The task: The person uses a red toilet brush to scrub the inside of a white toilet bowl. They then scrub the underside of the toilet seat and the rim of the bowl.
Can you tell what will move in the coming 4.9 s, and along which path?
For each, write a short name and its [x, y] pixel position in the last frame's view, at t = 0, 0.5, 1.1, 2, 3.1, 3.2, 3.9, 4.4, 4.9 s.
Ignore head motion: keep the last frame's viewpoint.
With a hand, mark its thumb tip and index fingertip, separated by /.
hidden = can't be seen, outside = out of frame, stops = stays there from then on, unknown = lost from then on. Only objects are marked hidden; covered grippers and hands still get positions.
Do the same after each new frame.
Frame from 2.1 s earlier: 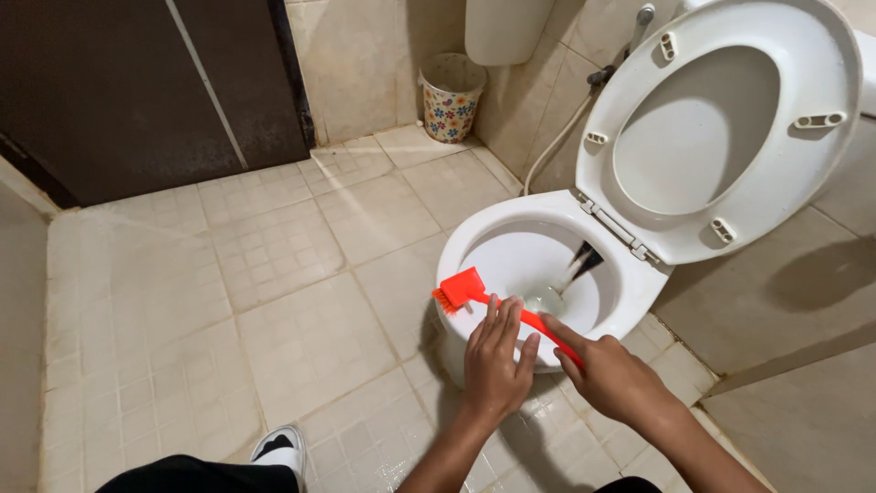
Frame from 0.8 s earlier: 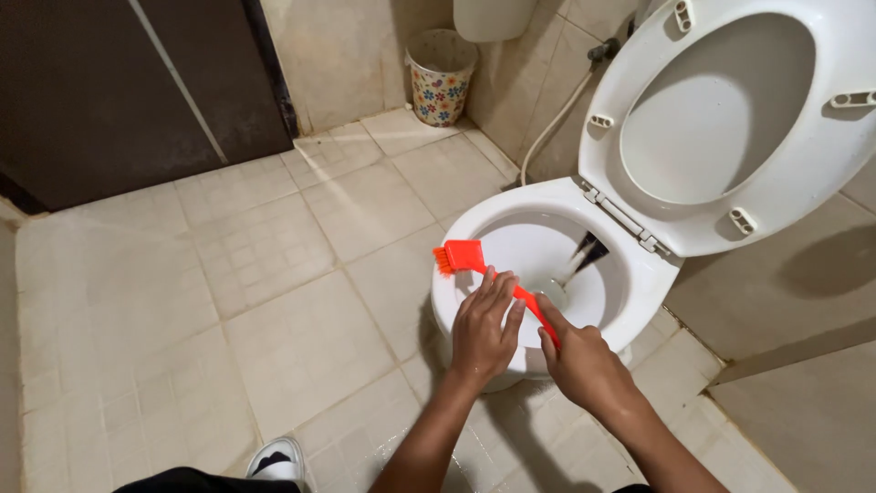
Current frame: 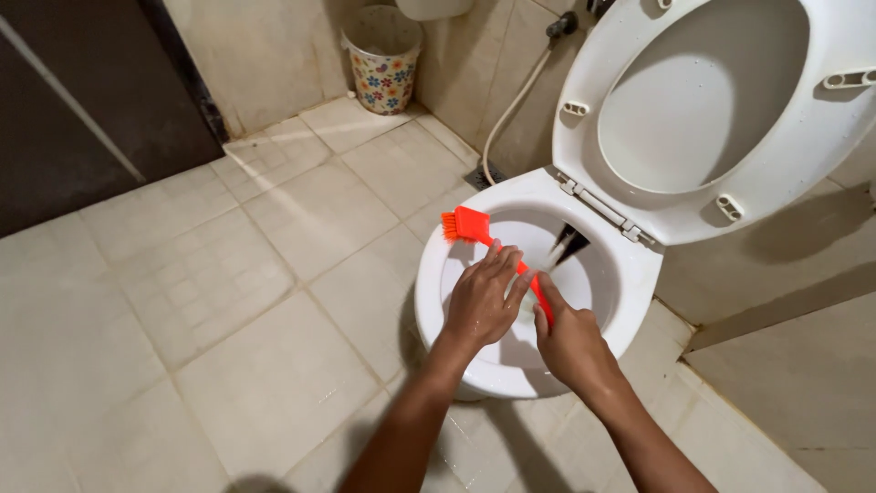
red toilet brush: [520, 267] [526, 251] [509, 242] [492, 243] [507, 234] [514, 231] [524, 222] [556, 217] [527, 215]
left hand: [529, 275]/[516, 254] [532, 256]/[526, 240] [511, 246]/[513, 233] [489, 247]/[495, 232] [502, 239]/[508, 224] [511, 234]/[515, 219] [523, 221]/[521, 208] [555, 204]/[553, 205] [522, 217]/[524, 203]
right hand: [535, 308]/[538, 271] [532, 286]/[543, 259] [507, 283]/[522, 250] [496, 288]/[512, 275] [535, 314]/[525, 257] [538, 305]/[532, 255] [549, 290]/[537, 241] [573, 272]/[563, 230] [556, 274]/[540, 227]

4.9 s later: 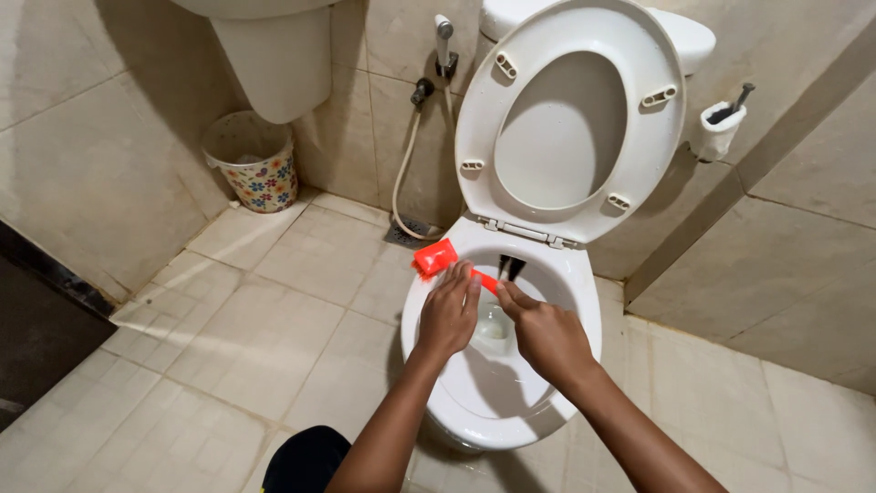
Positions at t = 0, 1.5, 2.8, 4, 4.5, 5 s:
red toilet brush: [480, 278] [502, 271] [519, 274] [509, 280] [526, 275] [513, 285]
left hand: [477, 282]/[469, 265] [500, 289]/[497, 262] [524, 296]/[516, 264] [505, 303]/[504, 269] [523, 297]/[521, 264] [504, 312]/[506, 272]
right hand: [532, 323]/[499, 287] [539, 308]/[506, 275] [556, 315]/[526, 280] [538, 320]/[521, 281] [544, 310]/[536, 279] [538, 319]/[525, 287]

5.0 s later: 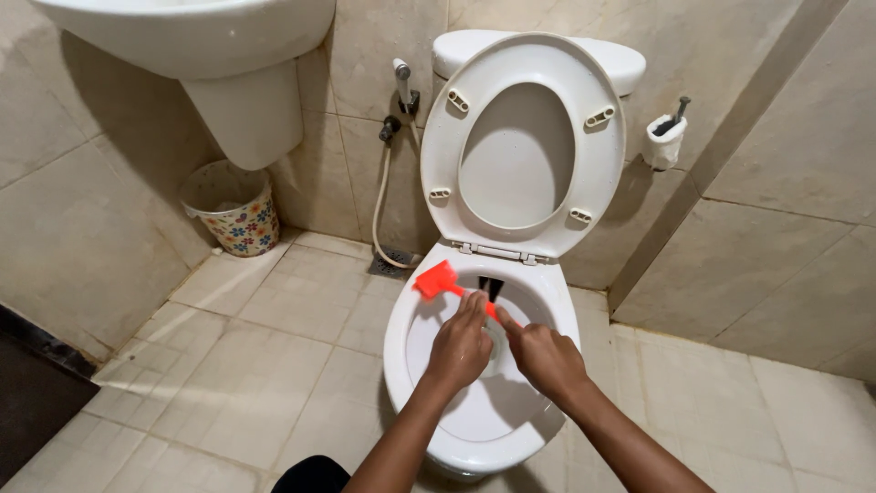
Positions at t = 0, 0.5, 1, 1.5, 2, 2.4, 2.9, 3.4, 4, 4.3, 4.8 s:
left hand: [481, 335]/[480, 295] [472, 341]/[470, 299] [494, 328]/[495, 291] [474, 348]/[470, 305] [484, 328]/[482, 293] [473, 332]/[473, 294] [481, 338]/[474, 303] [493, 312]/[483, 292] [487, 334]/[469, 305] [496, 328]/[476, 293] [492, 340]/[470, 309]

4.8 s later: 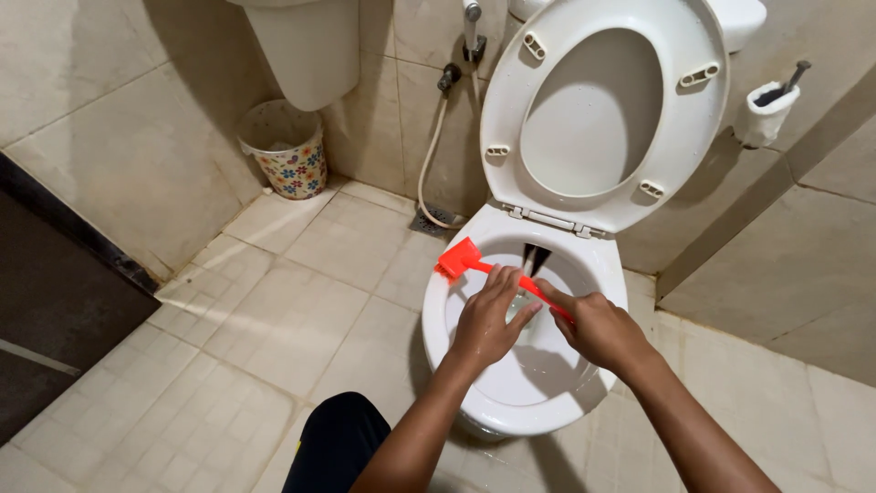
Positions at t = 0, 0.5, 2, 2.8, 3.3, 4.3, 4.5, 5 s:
left hand: [539, 305]/[518, 271] [530, 311]/[516, 281] [522, 314]/[515, 281] [522, 295]/[520, 270] [523, 296]/[521, 271] [523, 289]/[512, 258] [523, 290]/[513, 260] [519, 302]/[508, 271]
right hand: [555, 318]/[531, 276] [564, 325]/[536, 286] [567, 329]/[537, 290] [550, 318]/[538, 280] [548, 308]/[542, 281] [556, 298]/[549, 278] [549, 302]/[549, 279] [549, 312]/[544, 286]

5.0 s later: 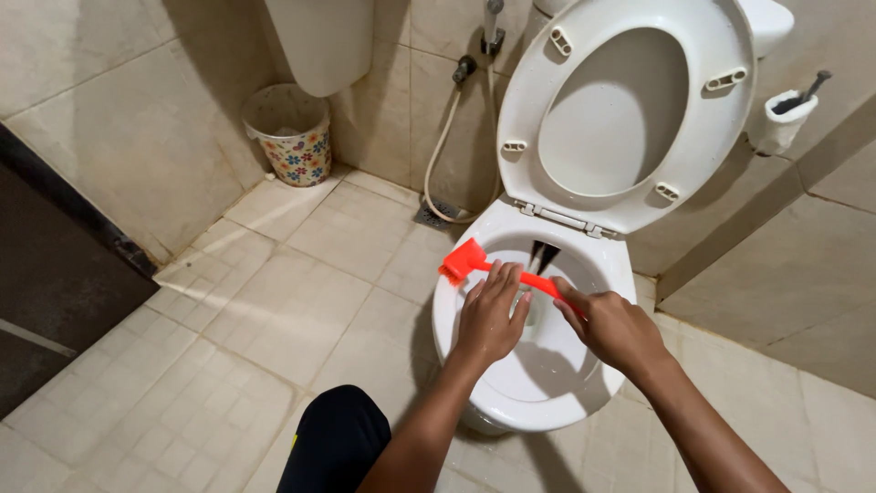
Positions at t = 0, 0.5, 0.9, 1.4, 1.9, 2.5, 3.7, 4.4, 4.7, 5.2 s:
red toilet brush: [524, 278] [522, 294] [526, 283] [517, 299] [522, 289] [525, 274] [522, 290] [527, 288] [509, 306] [523, 278]
left hand: [528, 297]/[518, 265] [526, 317]/[515, 283] [524, 302]/[519, 270] [518, 326]/[508, 287] [521, 307]/[515, 278] [523, 286]/[521, 261] [517, 304]/[514, 280] [522, 302]/[520, 277] [504, 325]/[500, 296] [517, 291]/[515, 266]
right hand: [558, 307]/[553, 281] [559, 322]/[554, 298] [557, 315]/[555, 288] [557, 327]/[549, 301] [555, 319]/[549, 293] [553, 308]/[552, 282] [554, 321]/[549, 292] [561, 318]/[556, 288] [550, 336]/[540, 308] [557, 306]/[552, 280]

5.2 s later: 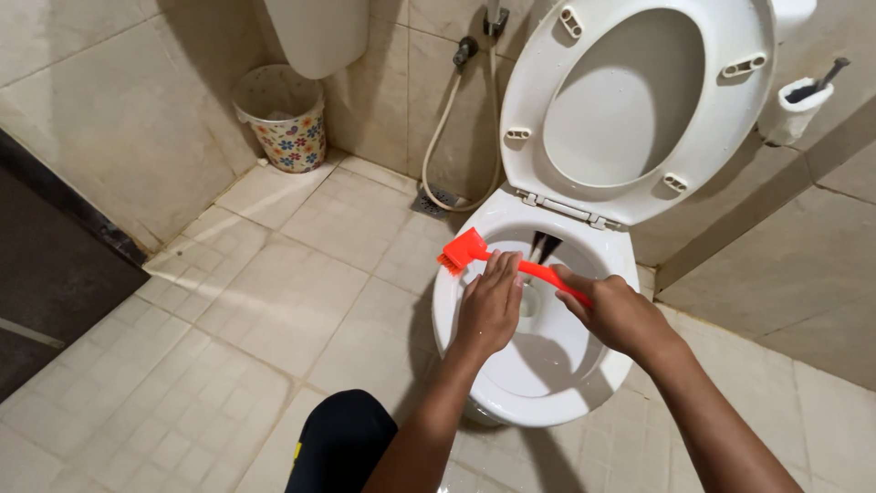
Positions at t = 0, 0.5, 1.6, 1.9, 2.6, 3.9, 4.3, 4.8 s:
red toilet brush: [526, 267] [523, 309] [523, 299] [522, 312] [512, 301] [534, 340] [551, 347] [536, 317]
left hand: [519, 281]/[517, 255] [516, 330]/[515, 298] [516, 314]/[519, 286] [515, 331]/[516, 300] [507, 316]/[504, 287] [537, 356]/[522, 328] [556, 365]/[535, 336] [538, 331]/[520, 304]
right hand: [561, 297]/[556, 269] [573, 345]/[557, 308] [567, 339]/[562, 307] [570, 351]/[556, 314] [559, 342]/[548, 307] [594, 359]/[567, 326] [609, 359]/[577, 326] [591, 335]/[564, 307]

